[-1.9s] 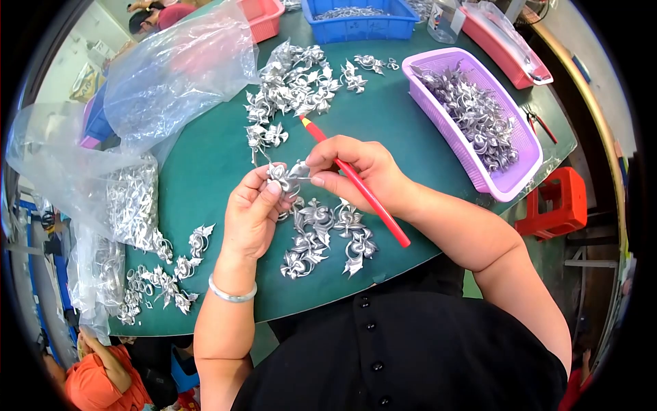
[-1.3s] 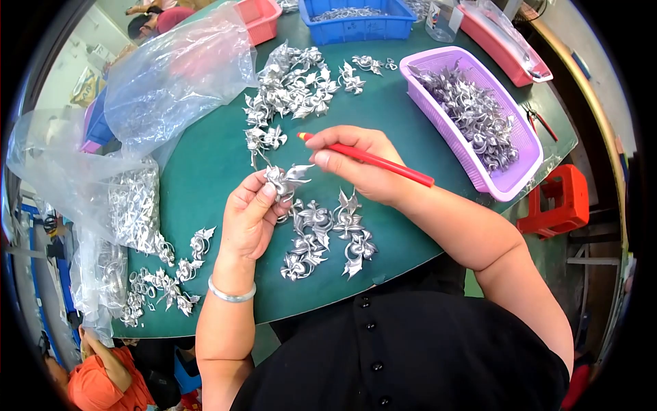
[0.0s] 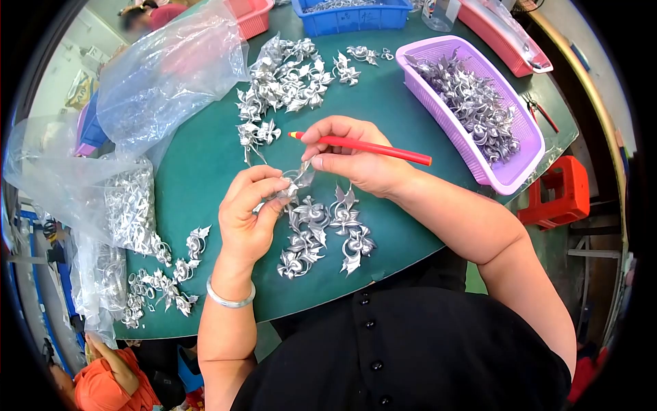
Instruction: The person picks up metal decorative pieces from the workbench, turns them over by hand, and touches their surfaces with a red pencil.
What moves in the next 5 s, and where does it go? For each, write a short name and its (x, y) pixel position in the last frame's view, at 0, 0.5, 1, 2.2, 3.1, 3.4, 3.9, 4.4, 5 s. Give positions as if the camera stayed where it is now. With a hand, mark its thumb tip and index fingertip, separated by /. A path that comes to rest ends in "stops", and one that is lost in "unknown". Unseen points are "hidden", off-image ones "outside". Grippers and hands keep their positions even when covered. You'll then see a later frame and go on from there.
red pencil: (360, 146) (361, 145) (372, 116) (361, 145) (356, 149) (362, 137) (362, 137) (366, 139) (359, 156)
silver metal flower ornament with leaves: (291, 183) (290, 182) (292, 183) (296, 185) (297, 189) (297, 187) (288, 190) (278, 182) (273, 178)
left hand: (281, 197)/(284, 184) (277, 197)/(284, 185) (283, 204)/(296, 189) (289, 208)/(305, 194) (296, 213)/(305, 197) (289, 205)/(298, 192) (287, 199)/(284, 184) (275, 189)/(271, 170) (267, 184)/(264, 165)
right hand: (315, 162)/(306, 142) (315, 146)/(304, 135) (325, 129)/(330, 146) (313, 176)/(308, 156) (314, 178)/(307, 167) (316, 139)/(307, 139) (313, 150)/(321, 154) (317, 134)/(310, 137) (312, 163)/(302, 151)

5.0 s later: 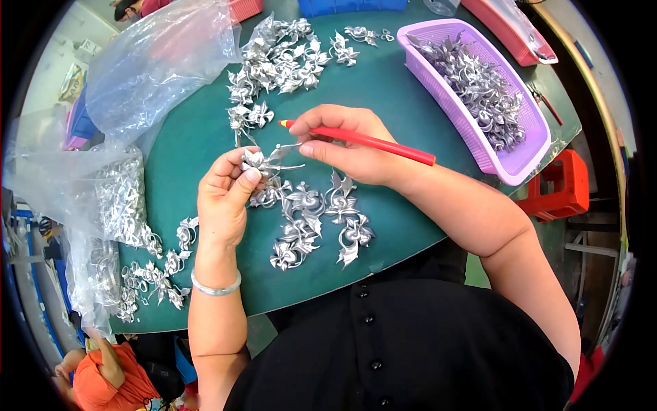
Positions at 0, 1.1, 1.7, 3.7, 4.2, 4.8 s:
red pencil: (357, 139) (364, 132) hidden (364, 129) stops
silver metal flower ornament with leaves: (264, 163) (270, 160) (273, 158) (271, 166) (276, 168) (279, 169)
left hand: (257, 170)/(254, 149) (239, 167)/(258, 147) (246, 164)/(261, 145) (267, 181)/(259, 147) (266, 182)/(271, 160) (266, 182)/(281, 169)

